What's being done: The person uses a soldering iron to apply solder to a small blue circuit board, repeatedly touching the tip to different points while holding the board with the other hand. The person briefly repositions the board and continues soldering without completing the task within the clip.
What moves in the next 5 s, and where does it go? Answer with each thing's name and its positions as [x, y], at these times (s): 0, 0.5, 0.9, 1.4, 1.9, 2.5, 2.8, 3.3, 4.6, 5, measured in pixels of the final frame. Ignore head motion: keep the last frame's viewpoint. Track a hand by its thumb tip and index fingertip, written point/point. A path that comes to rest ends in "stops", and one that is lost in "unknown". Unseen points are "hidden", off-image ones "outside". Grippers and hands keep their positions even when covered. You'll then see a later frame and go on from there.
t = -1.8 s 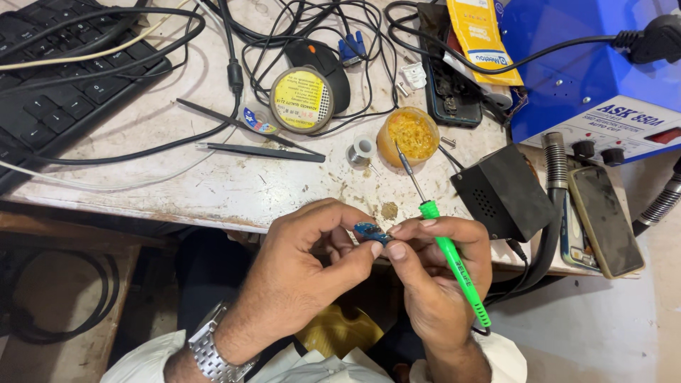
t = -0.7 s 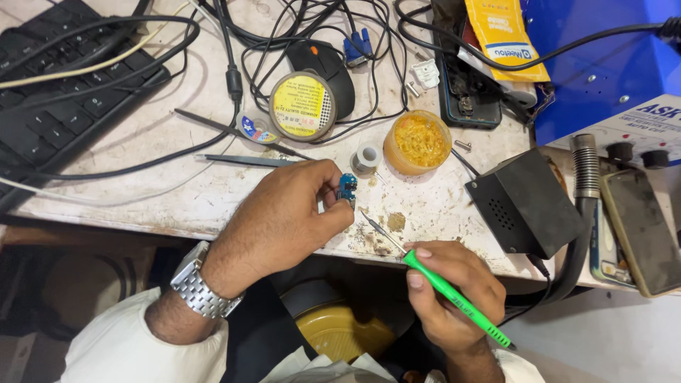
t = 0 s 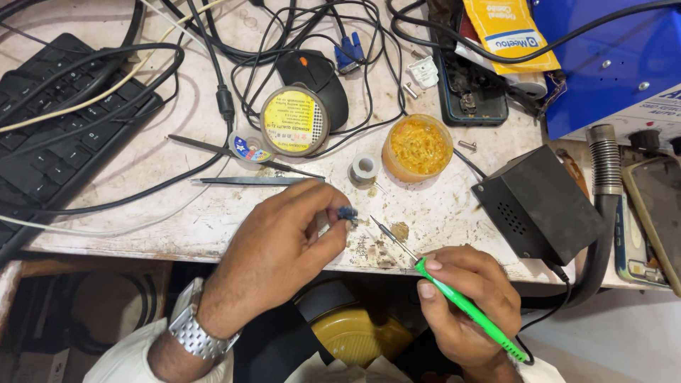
green soldering iron: [447, 290] [468, 292] [469, 300] [454, 330] [445, 335] [442, 328] [440, 328] [441, 326] [436, 328] [441, 324]
small blue circuit board: [347, 214] [353, 287] [352, 275] [352, 268] [350, 267] stops
left hand: [343, 229]/[339, 217] [356, 300]/[354, 300] [359, 287]/[350, 296] [361, 277]/[354, 284] [357, 275]/[352, 280] stops
right hand: [423, 277]/[435, 265] [451, 289]/[460, 276] [452, 301]/[460, 285] [433, 315]/[435, 302] [422, 317]/[425, 306] [421, 312]/[423, 302] stops

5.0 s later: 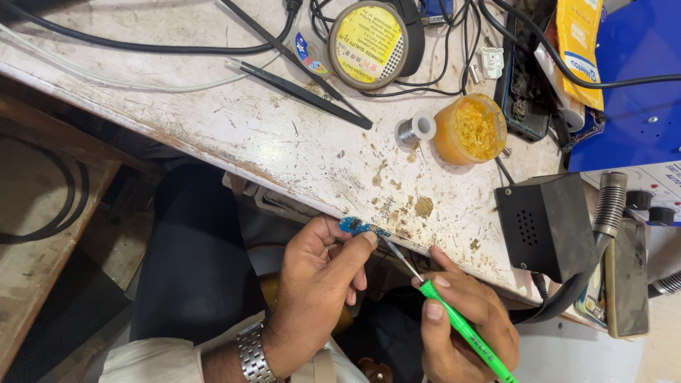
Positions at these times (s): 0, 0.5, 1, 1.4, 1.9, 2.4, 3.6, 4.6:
green soldering iron: [449, 312] [447, 316] [445, 316] [444, 314] [452, 312] [476, 282] [495, 240] [491, 239]
right hand: [434, 294]/[438, 284] [430, 295]/[439, 285] [428, 294]/[435, 285] [427, 294]/[434, 286] [433, 296]/[442, 288] [452, 272]/[466, 260] [471, 231]/[502, 222] [465, 230]/[495, 222]

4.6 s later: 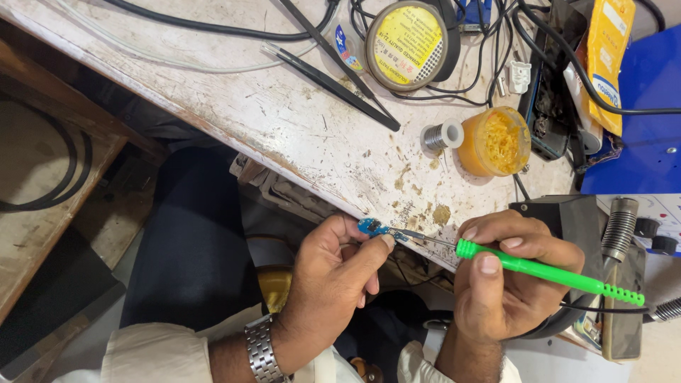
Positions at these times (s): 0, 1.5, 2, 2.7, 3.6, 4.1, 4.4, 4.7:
green soldering iron: [514, 263] [513, 246] [514, 240] [517, 244] [518, 240] [592, 280] [548, 299] [489, 304]
small blue circuit board: [380, 230] [380, 230] [381, 230] [382, 230] [382, 230] [382, 232] [381, 262] [412, 321]
left hand: [388, 241]/[380, 247] [389, 242]/[379, 249] [389, 241]/[378, 250] [391, 242]/[380, 249] [390, 241]/[380, 248] [389, 245]/[380, 251] [384, 274]/[382, 266] [393, 313]/[417, 312]
right hand: [489, 251]/[518, 246] [491, 233]/[515, 233] [492, 228]/[515, 227] [493, 232]/[519, 229] [487, 227]/[518, 228] [587, 281]/[585, 270] [526, 311]/[537, 302] [441, 309]/[476, 300]

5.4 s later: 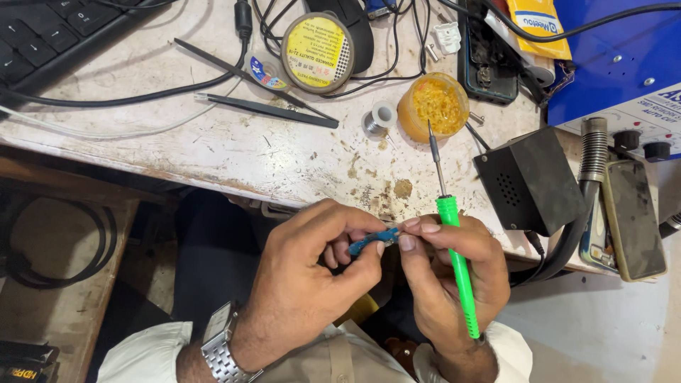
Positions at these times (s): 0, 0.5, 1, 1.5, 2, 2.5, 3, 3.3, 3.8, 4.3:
green soldering iron: [451, 229] [445, 226] [466, 205] [425, 187] [431, 194] [425, 189] [421, 188] [450, 197] [452, 204] [446, 192]
small blue circuit board: [375, 239] [369, 221] [335, 170] [375, 190] [378, 202] [375, 205] [382, 195] [357, 176] [329, 156] [328, 154]
left hand: [379, 251]/[381, 225] [360, 234]/[359, 208] [332, 178]/[334, 163] [359, 192]/[360, 171] [364, 206]/[362, 186] [365, 219]/[362, 190] [355, 215]/[359, 173] [340, 205]/[342, 163] [316, 177]/[321, 147] [317, 176]/[321, 146]
right hand: [409, 241]/[434, 229] [404, 232]/[423, 217] [450, 205]/[466, 186] [379, 209]/[423, 183] [380, 218]/[427, 194] [387, 220]/[426, 186] [389, 217]/[423, 183] [465, 217]/[445, 179] [435, 193]/[444, 179] [433, 182]/[441, 171]

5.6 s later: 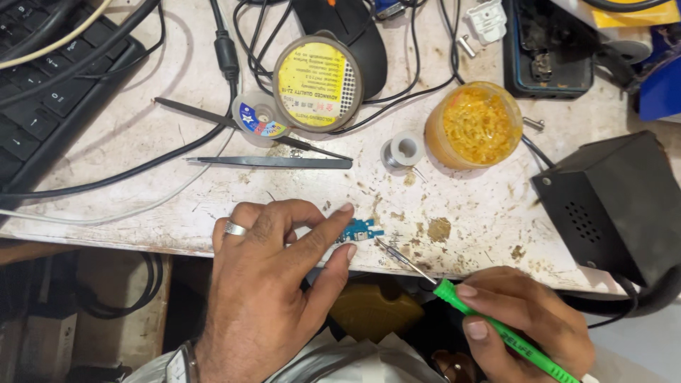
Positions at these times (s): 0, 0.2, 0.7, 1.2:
green soldering iron: [481, 318] [470, 307] [463, 301] [462, 300]
left hand: [344, 259]/[349, 216] [343, 249]/[351, 214] [341, 246]/[348, 211] [339, 243]/[347, 209]
right hand: [469, 312]/[475, 290] [461, 303]/[469, 285] [459, 301]/[460, 285] [457, 301]/[459, 284]

